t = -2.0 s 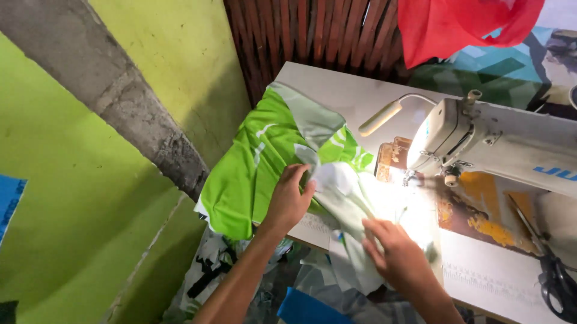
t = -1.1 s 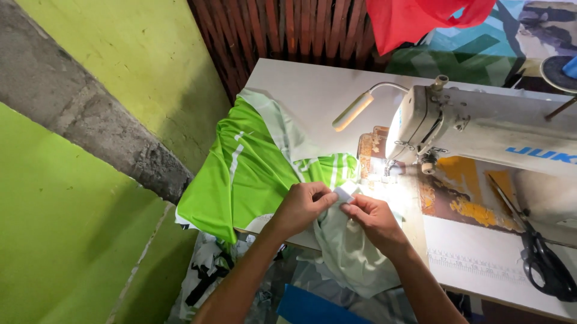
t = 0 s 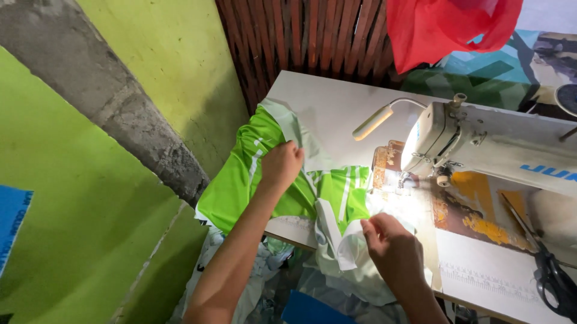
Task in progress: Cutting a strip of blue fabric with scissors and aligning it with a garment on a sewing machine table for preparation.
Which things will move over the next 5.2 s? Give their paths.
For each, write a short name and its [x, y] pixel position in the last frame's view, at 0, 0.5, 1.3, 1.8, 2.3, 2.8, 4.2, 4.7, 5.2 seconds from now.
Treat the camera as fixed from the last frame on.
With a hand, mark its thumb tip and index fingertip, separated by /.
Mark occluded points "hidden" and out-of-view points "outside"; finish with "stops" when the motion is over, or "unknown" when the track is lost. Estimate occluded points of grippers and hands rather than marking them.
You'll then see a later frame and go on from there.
green and white jersey: [293, 184] [306, 192] [304, 196] [300, 206] [304, 199] [311, 204] [351, 184] [309, 158] [283, 142]
left hand: [298, 153]/[295, 163] [347, 132]/[348, 134] [331, 244]/[330, 251] [315, 178]/[327, 173] [311, 166]/[314, 164] [307, 164]/[301, 146] outside/[168, 314] unknown
right hand: [364, 225]/[370, 232] [371, 264]/[373, 260] [376, 192]/[368, 180] [370, 259]/[371, 257] [368, 216]/[362, 206] [403, 215]/[399, 207] [500, 43]/[491, 52] unknown

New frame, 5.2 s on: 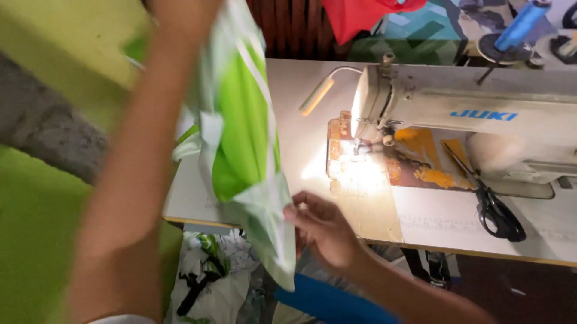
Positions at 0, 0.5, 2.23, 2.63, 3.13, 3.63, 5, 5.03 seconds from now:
green and white jersey: [236, 135] [281, 173] [287, 159] [289, 156] [291, 161] [281, 173] stops
blue fabric strip: [334, 302] [334, 302] [334, 302] [334, 302] [334, 302] [334, 302] [341, 282] [342, 279]
left hand: [247, 1]/[236, 21] [330, 121]/[333, 120] [349, 183]/[362, 167] [355, 169]/[367, 156] [327, 175]/[335, 159] [270, 267]/[272, 264] [314, 252]/[317, 252] [316, 250]/[319, 247]
right hand: [289, 213]/[288, 220] [350, 254]/[343, 252] [349, 285]/[346, 272] [362, 261]/[359, 253] [363, 263]/[360, 251] [398, 282]/[395, 276] [330, 255]/[327, 250] [332, 255]/[328, 248]

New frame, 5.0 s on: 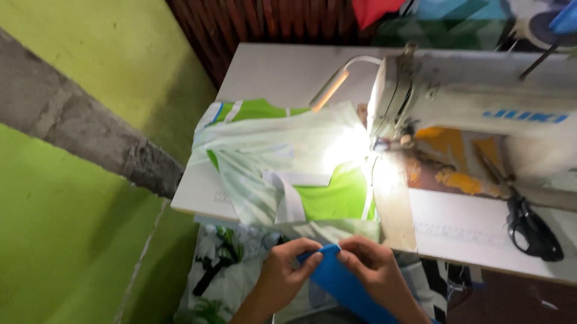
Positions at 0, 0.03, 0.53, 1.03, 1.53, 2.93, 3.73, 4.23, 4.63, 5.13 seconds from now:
green and white jersey: [284, 167] [284, 167] [274, 162] [276, 159] [273, 161] [258, 174] [266, 183] [261, 183] [275, 190] [270, 195]
blue fabric strip: [347, 288] [349, 285] [368, 243] [367, 244] [344, 220] [326, 199] [322, 204] [314, 208] stops
gooseneck sewing lamp: [330, 90] [330, 90] [330, 90] [330, 90] [330, 90] [330, 90] [330, 90] [330, 90] [345, 86] [339, 78]
left hand: [321, 254]/[324, 253] [324, 252]/[327, 249] [317, 182]/[320, 171] [313, 170]/[313, 174] [309, 158]/[310, 164] [352, 173]/[349, 176] [353, 168]/[352, 171] [343, 165]/[342, 163] [338, 85]/[343, 93] [315, 71]/[327, 86]
right hand: [339, 256]/[337, 250] [341, 257]/[338, 248] [366, 203]/[357, 201] [353, 190]/[347, 192] [325, 172]/[318, 168] [378, 247]/[380, 239] [364, 235]/[366, 227] [348, 212]/[344, 189] stops

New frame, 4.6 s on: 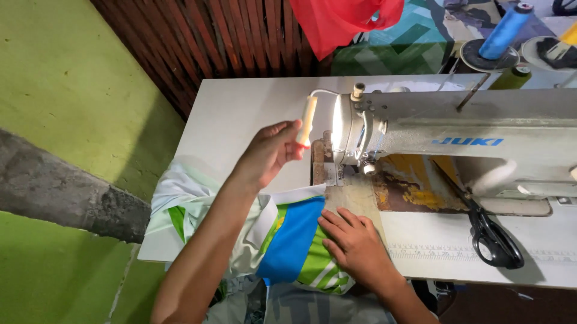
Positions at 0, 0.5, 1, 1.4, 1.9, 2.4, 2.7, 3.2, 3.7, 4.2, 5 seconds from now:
green and white jersey: [248, 229] [240, 235] [240, 228] [233, 225] [240, 221] [243, 217] [242, 215] [243, 217] [243, 217] [255, 223] [255, 223]
blue fabric strip: [291, 241] [291, 241] [291, 241] [299, 244] [306, 240] [302, 242] [302, 242] [304, 245] [300, 247] [242, 236] [282, 285]
left hand: [299, 124]/[305, 129] [276, 110]/[289, 122] [326, 188]/[332, 184] [293, 221]/[287, 203] [309, 218]/[307, 196] [329, 193]/[327, 191] [322, 184]/[321, 187] [327, 201]/[323, 202] [329, 200]/[323, 204] [211, 153]/[210, 156] [264, 210]/[271, 206]
right hand: [324, 242]/[319, 219] [323, 244]/[316, 223] [327, 245]/[323, 225] [326, 243]/[322, 222] [349, 254]/[347, 233] [350, 251]/[348, 233] [349, 244]/[347, 226] [344, 232]/[341, 220] [351, 226]/[355, 214] outside outside

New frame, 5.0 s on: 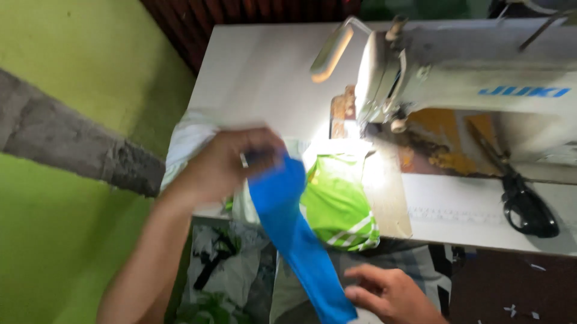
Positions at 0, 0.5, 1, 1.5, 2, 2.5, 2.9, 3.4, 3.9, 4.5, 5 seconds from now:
green and white jersey: [270, 184] [270, 184] [270, 170] [270, 170] [267, 170] [269, 170] [271, 169] [269, 174] [267, 171] [273, 170] [272, 170]
blue fabric strip: [298, 238] [333, 219] stops
left hand: [280, 163]/[287, 159] [344, 161]/[344, 165] [349, 162]/[346, 164] [349, 164]/[348, 164] [348, 164]/[349, 161] [349, 165]/[349, 163] [350, 165]/[350, 163] [347, 165]/[345, 156] [345, 164]/[340, 167] stops
right hand: [346, 292]/[344, 281] [348, 240]/[355, 212] [348, 234]/[350, 213] [348, 238]/[353, 214] [359, 191]/[360, 176] [359, 195]/[359, 181] [358, 195]/[358, 180] [356, 204]/[359, 178] [356, 207]/[360, 182] [356, 207]/[358, 187] [356, 207]/[358, 189]

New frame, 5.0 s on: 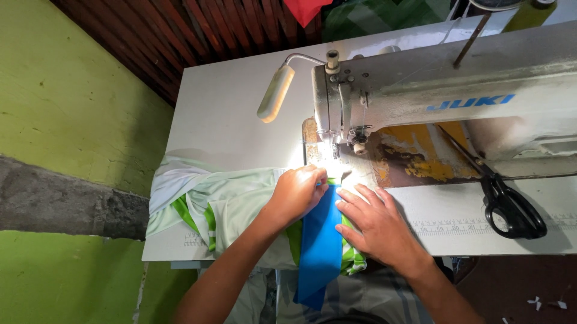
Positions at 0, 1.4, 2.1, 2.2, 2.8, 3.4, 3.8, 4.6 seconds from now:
left hand: [325, 185]/[320, 184] [327, 195]/[320, 199] [325, 182]/[323, 183] [326, 182]/[323, 184] [323, 190]/[323, 191] [325, 191]/[330, 188] [324, 194]/[330, 189] [320, 191]/[328, 174]
right hand: [338, 229]/[339, 209] [338, 230]/[339, 210] [337, 228]/[337, 208] [338, 229]/[338, 207] [338, 229]/[338, 209] [338, 228]/[339, 209] [338, 229]/[338, 208] [336, 208]/[337, 189]

